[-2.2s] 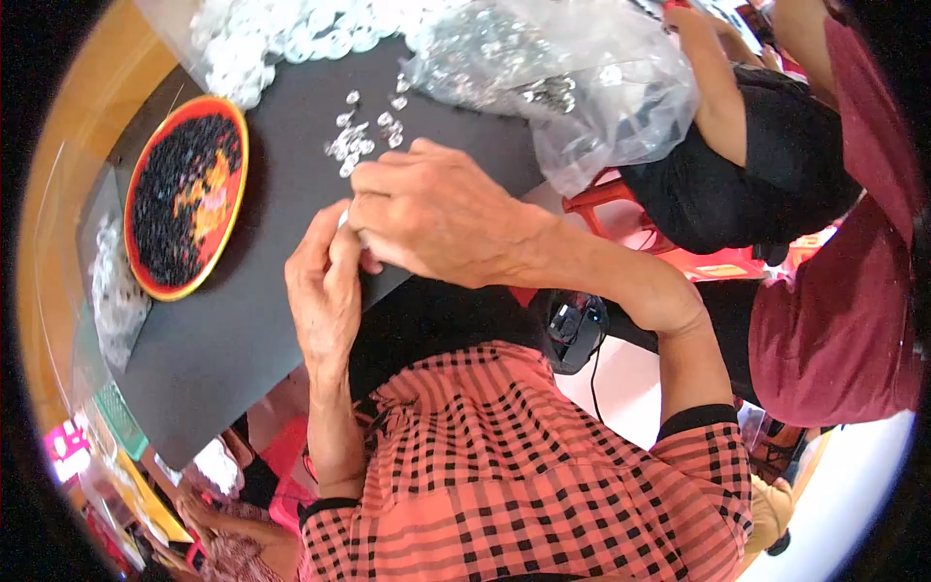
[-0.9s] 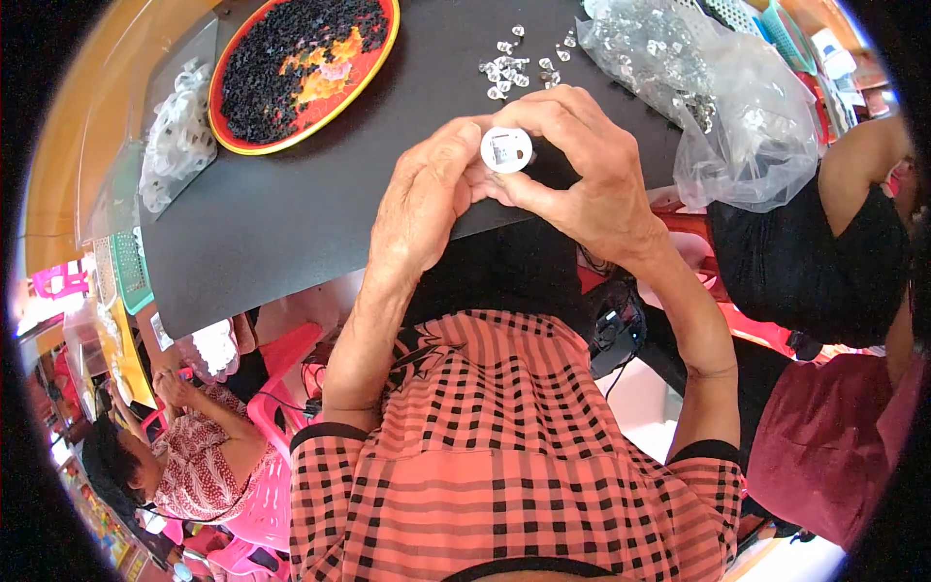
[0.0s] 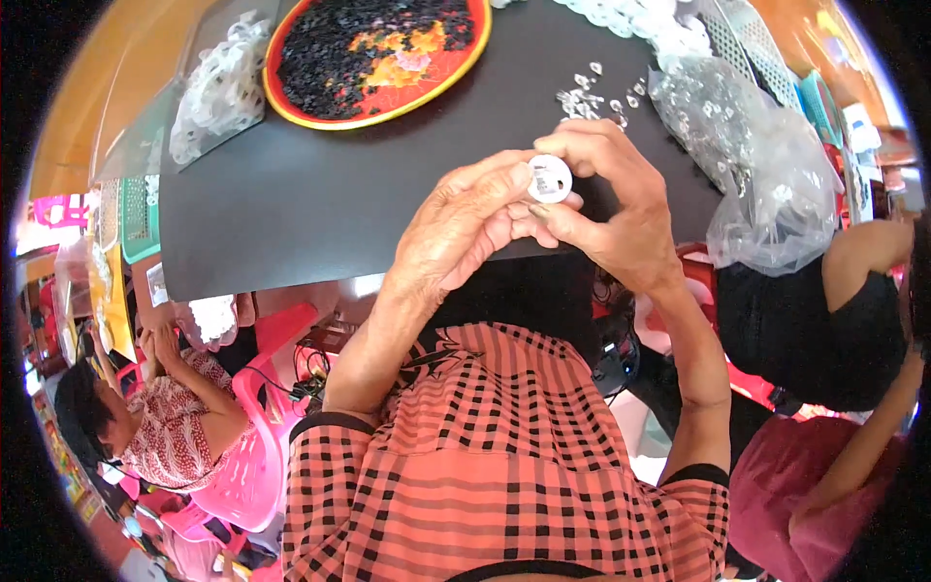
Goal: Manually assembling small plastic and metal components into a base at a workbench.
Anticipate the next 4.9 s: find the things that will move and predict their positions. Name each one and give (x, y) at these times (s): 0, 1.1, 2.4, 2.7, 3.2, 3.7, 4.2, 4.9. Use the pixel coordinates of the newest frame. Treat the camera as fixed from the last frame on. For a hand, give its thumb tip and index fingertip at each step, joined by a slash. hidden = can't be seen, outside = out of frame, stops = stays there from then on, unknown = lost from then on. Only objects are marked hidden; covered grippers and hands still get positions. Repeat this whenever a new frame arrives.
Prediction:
round white plastic base: (548, 179) (504, 165) (529, 184) (526, 182) (528, 183) (525, 181) (510, 174) (520, 164)
small black plastic insert: hidden hidden hidden hidden hidden (398, 71) (449, 68) hidden
left hand: (517, 161)/(558, 166) (485, 164)/(513, 149) (505, 181)/(535, 169) (505, 178)/(534, 166) (506, 179)/(535, 167) (503, 175)/(534, 165) (476, 165)/(518, 155) (491, 145)/(530, 148)
right hand: (549, 204)/(551, 156) (523, 186)/(513, 157) (426, 60)/(409, 52) (425, 59)/(410, 46) (422, 63)/(415, 57) (423, 71)/(411, 63) (457, 68)/(451, 68) (537, 149)/(530, 133)

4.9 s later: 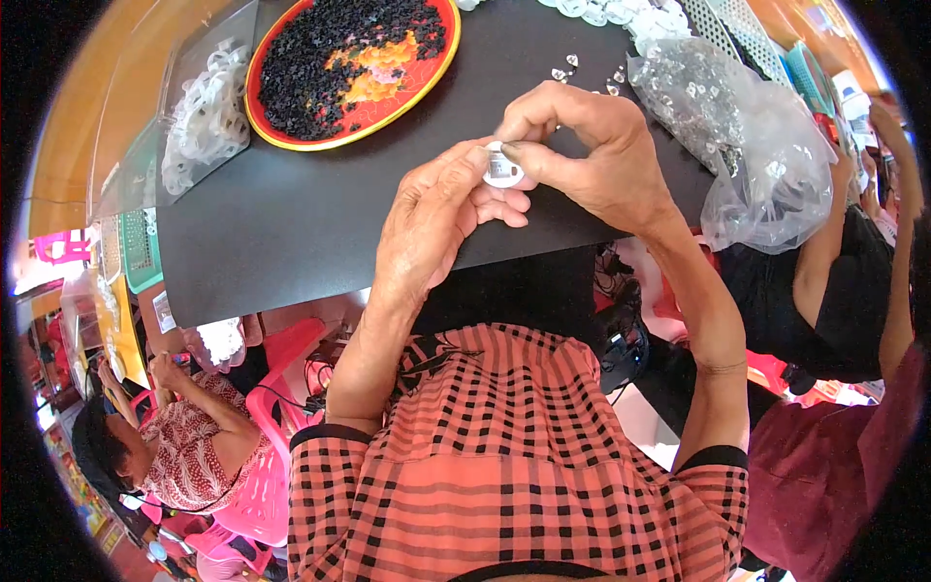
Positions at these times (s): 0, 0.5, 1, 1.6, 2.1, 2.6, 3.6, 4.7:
round white plastic base: (502, 166) (513, 159) (515, 160) (517, 163) (516, 165) stops
left hand: (471, 150)/(512, 148) (484, 149)/(519, 147) (486, 151)/(520, 148) (486, 149)/(523, 148) (484, 151)/(523, 144) (490, 151)/(528, 146) (500, 154)/(535, 157) (495, 154)/(532, 163)
right hand: (516, 149)/(507, 134) (546, 145)/(537, 137) (551, 144)/(538, 136) (540, 146)/(533, 140) (535, 147)/(535, 141) (537, 149)/(537, 142) (539, 150)/(537, 144) (532, 168)/(531, 151)

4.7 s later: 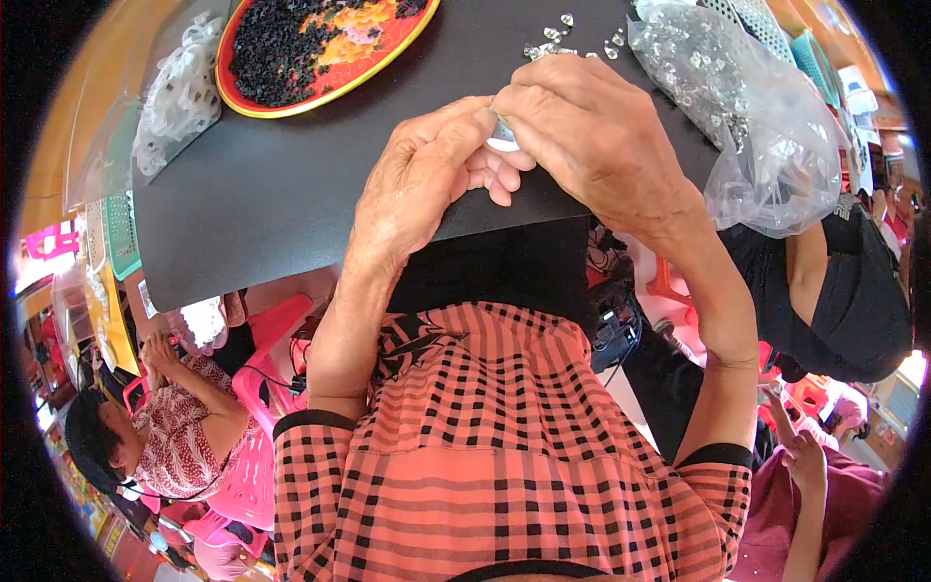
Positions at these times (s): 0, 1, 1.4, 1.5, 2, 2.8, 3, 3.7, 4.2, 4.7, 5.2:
round white plastic base: (503, 134) (507, 124) (513, 133) (512, 129) (511, 134) (506, 123) (506, 120) (516, 138) (525, 146) (524, 154) (516, 133)
small black plastic insert: hidden (501, 112) hidden hidden hidden (499, 109) (500, 108) (519, 129) (528, 138) (529, 147) (517, 126)
left hand: (480, 114)/(522, 125) (475, 112)/(520, 120) (483, 118)/(525, 127) (482, 118)/(523, 126) (482, 120)/(521, 120) (471, 106)/(515, 117) (473, 107)/(515, 118) (491, 119)/(526, 126) (503, 123)/(526, 144) (507, 134)/(529, 157) (493, 118)/(526, 129)
right hand: (521, 130)/(520, 111) (515, 146)/(508, 104) (521, 152)/(508, 111) (519, 148)/(509, 106) (521, 151)/(513, 116) (522, 143)/(515, 103) (521, 142)/(514, 102) (537, 157)/(532, 120) (542, 167)/(554, 132) (546, 171)/(557, 139) (540, 162)/(532, 120)

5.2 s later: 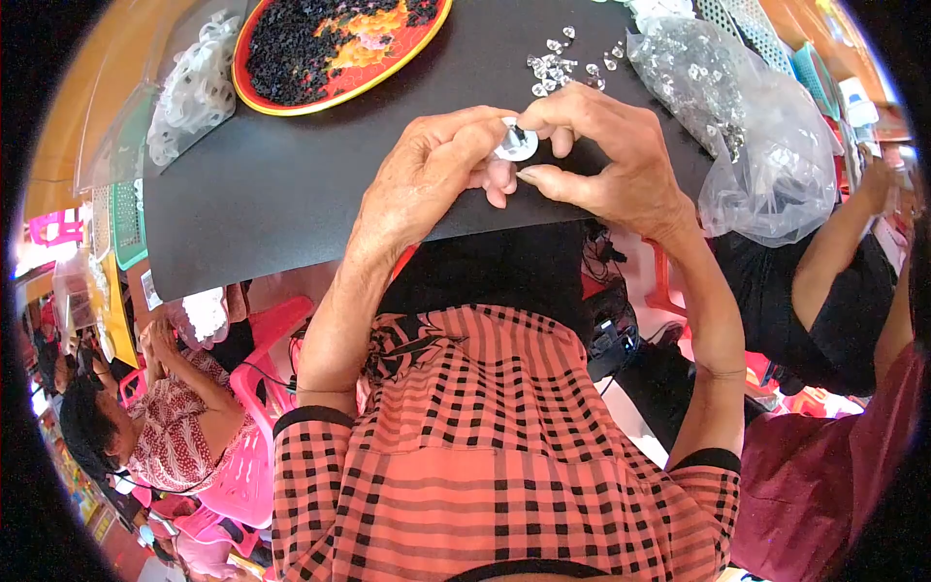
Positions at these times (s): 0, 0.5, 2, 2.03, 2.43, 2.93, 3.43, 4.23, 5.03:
left hand: (495, 124)/(527, 136) (490, 119)/(525, 124) (504, 133)/(523, 124) (502, 131)/(522, 122) (496, 127)/(523, 127) (508, 118)/(533, 119) (515, 126)/(519, 108) (523, 133)/(527, 116) (524, 142)/(532, 118)
right hand: (539, 167)/(532, 127) (528, 155)/(522, 125) (553, 151)/(539, 122) (553, 151)/(539, 122) (548, 147)/(540, 121) (553, 146)/(539, 117) (553, 146)/(543, 116) (530, 164)/(549, 130) (539, 157)/(547, 128)

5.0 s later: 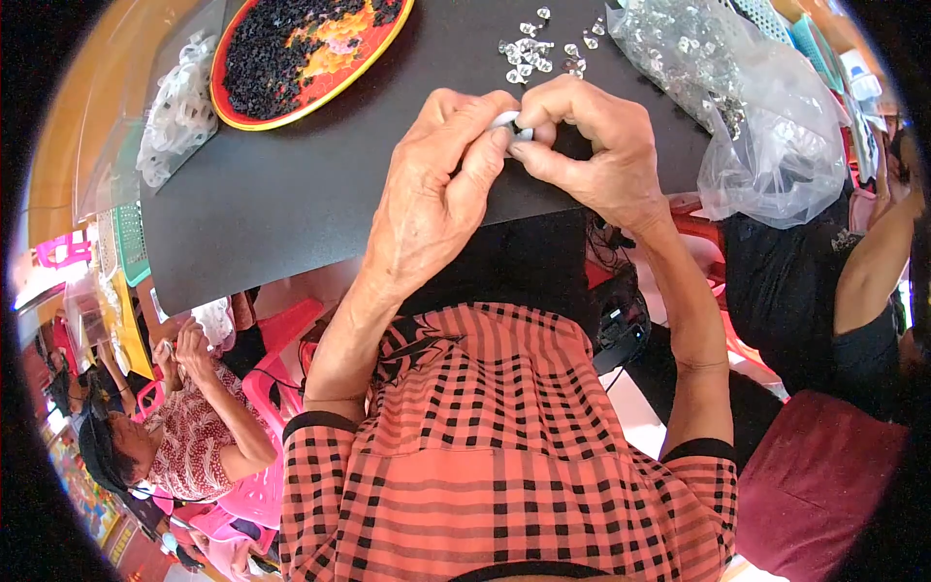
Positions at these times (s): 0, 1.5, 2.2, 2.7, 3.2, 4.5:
round white plastic base: (512, 127) (505, 132) (509, 133) (507, 132) (490, 118) (492, 123)
small black plastic insert: hidden (511, 128) (513, 131) (513, 131) (497, 113) (494, 120)
left hand: (499, 133)/(507, 106) (493, 124)/(505, 113) (498, 129)/(510, 117) (495, 125)/(510, 117) (469, 110)/(493, 94) (469, 112)/(493, 99)
right hand: (521, 147)/(525, 116) (514, 157)/(528, 125) (508, 158)/(534, 130) (510, 157)/(534, 132) (518, 148)/(516, 109) (517, 150)/(508, 121)

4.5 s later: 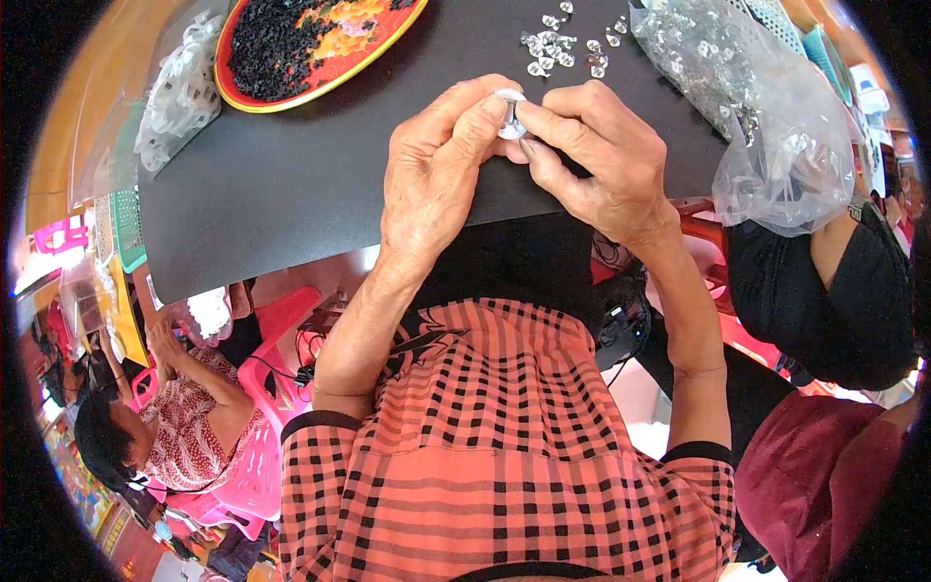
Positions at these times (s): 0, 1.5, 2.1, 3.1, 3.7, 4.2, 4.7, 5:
left hand: (488, 102)/(512, 90) (316, 124)/(336, 95) (542, 157)/(545, 127) (530, 159)/(537, 131) stops
right hand: (534, 143)/(528, 114) (571, 82)/(557, 73) outside outside outside outside outside outside

